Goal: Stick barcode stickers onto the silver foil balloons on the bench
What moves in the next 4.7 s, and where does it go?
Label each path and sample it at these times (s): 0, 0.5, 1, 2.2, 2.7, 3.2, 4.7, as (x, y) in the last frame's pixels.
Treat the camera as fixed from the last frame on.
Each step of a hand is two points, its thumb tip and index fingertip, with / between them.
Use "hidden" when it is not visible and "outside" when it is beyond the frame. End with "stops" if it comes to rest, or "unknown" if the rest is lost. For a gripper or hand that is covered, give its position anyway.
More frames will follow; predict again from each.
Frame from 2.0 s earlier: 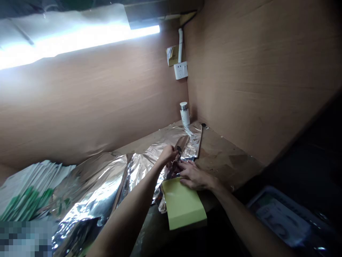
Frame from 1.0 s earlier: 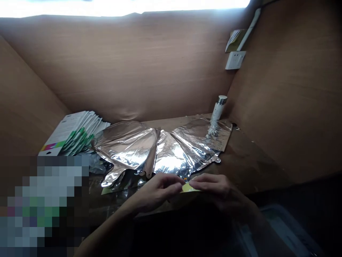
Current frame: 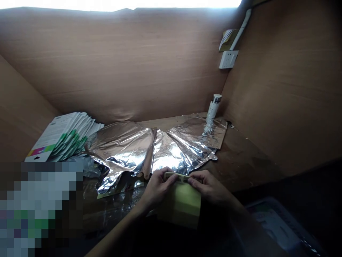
yellow barcode sticker sheet: (181, 202) (177, 206) (176, 225) (215, 187) (212, 184) (212, 186) (177, 204)
silver foil balloon: (184, 146) (184, 146) (184, 146) (185, 143) (188, 144) (122, 149) (123, 148)
left hand: (179, 175)/(177, 181) (173, 175)/(169, 184) (183, 213)/(187, 211) (205, 144)/(200, 148) (190, 132)/(185, 132) (97, 136)/(90, 131) (170, 179)/(169, 192)
right hand: (188, 180)/(189, 188) (187, 187)/(179, 182) (179, 170)/(182, 172) (215, 165)/(213, 167) (212, 162)/(208, 162) (215, 164)/(214, 167) (182, 186)/(180, 187)

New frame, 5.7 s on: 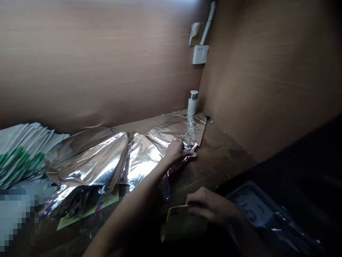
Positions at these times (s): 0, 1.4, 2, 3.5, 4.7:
yellow barcode sticker sheet: (184, 223) (189, 187) (173, 214) (145, 215) (146, 214)
silver foil balloon: (160, 148) (124, 142) (90, 160) stops
left hand: (189, 154)/(182, 152) (99, 133)/(101, 130) (159, 193)/(163, 195) (139, 195)/(142, 203) (143, 202)/(146, 196)
right hand: (191, 211)/(193, 214) (187, 161)/(183, 159) (177, 189)/(181, 194) (150, 201)/(146, 201) (151, 198)/(143, 188)

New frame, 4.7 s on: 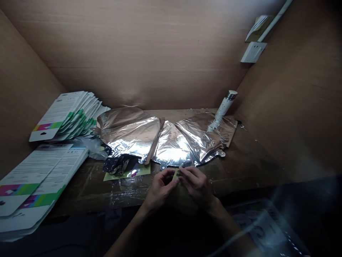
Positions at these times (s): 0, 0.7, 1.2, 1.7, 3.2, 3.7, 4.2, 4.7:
yellow barcode sticker sheet: (181, 189) (183, 199) (192, 209) (194, 211) (224, 180) (216, 179) (210, 169) (211, 168)
silver foil balloon: (190, 139) (190, 139) (190, 139) (190, 139) (189, 140) (188, 137) (189, 135) (166, 134)
left hand: (180, 178)/(180, 175) (180, 186)/(179, 194) (182, 189)/(187, 183) (183, 197)/(192, 189) (215, 139)/(211, 143) (219, 136)/(213, 132) (223, 142)/(216, 140) unknown
right hand: (183, 178)/(179, 168) (187, 184)/(187, 189) (195, 172)/(193, 173) (192, 173)/(193, 175) (229, 161)/(228, 164) (217, 155)/(217, 157) (216, 148)/(214, 151) (219, 150)/(218, 153)

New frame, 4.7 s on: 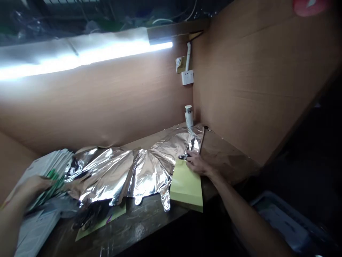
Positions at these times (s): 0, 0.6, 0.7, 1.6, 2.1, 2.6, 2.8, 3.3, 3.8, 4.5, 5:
yellow barcode sticker sheet: (186, 185) (157, 210) (148, 212) outside (186, 233) (190, 194) (196, 194) (159, 216) (148, 217) (146, 219) (148, 227)
silver foil balloon: (139, 165) (102, 177) (102, 177) (102, 177) (102, 177) (102, 177) hidden hidden hidden hidden hidden
silver foil balloon: (161, 161) (161, 161) (161, 161) (161, 161) (162, 163) (160, 165) (147, 168) (104, 178) stops
right hand: (188, 163)/(189, 167) (161, 193)/(158, 189) (160, 195)/(155, 191) (161, 190)/(163, 186) (187, 218)/(188, 220) (189, 170)/(187, 171) (189, 167)/(184, 164) (164, 199)/(166, 202) (154, 205)/(156, 206) (154, 202)/(150, 200) (158, 208)/(150, 204)

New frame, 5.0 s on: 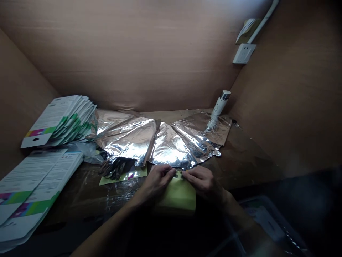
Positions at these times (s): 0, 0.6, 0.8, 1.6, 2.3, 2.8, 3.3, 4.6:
yellow barcode sticker sheet: (178, 194) (175, 189) (184, 205) (209, 206) (225, 186) (214, 182) (217, 181) (182, 189)
silver foil balloon: (184, 141) (184, 141) (184, 141) (182, 140) (179, 139) (178, 139) hidden (126, 136)
left hand: (176, 170)/(169, 180) (174, 172)/(171, 180) (182, 185)/(182, 188) (212, 153)/(206, 152) (216, 150)/(206, 147) (207, 132)/(199, 138) unknown
right hand: (189, 182)/(181, 175) (187, 183)/(180, 179) (192, 165)/(191, 166) (213, 197)/(217, 201) (228, 178)/(226, 181) (217, 159)/(216, 161) (220, 159)/(215, 162) (189, 174)/(182, 169)

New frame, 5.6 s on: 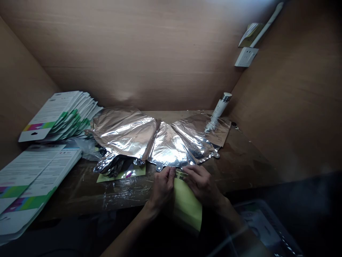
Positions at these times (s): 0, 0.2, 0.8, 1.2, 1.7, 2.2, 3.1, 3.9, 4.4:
yellow barcode sticker sheet: (186, 202) (184, 204) (189, 213) (211, 210) (212, 180) (209, 180) (192, 173) (205, 230) (206, 204)
silver foil balloon: (183, 141) (183, 141) (183, 141) (182, 141) (182, 139) (119, 128) (128, 133) stops
silver foil balloon: hidden hidden hidden hidden hidden (195, 138) (188, 139) stops
left hand: (174, 168)/(173, 180) (172, 168)/(171, 180) (185, 189)/(188, 185) (215, 149)/(210, 146) (209, 137)/(205, 141) (109, 118)/(106, 118) (191, 163)/(190, 171) (185, 199)/(181, 214) (204, 153)/(199, 156)
right hand: (187, 178)/(182, 170) (186, 182)/(181, 179) (187, 166)/(193, 167) (218, 198)/(224, 202) (219, 162)/(220, 164) (219, 151)/(213, 151) (200, 167)/(192, 158) (185, 162)/(191, 163) (219, 193)/(217, 198)

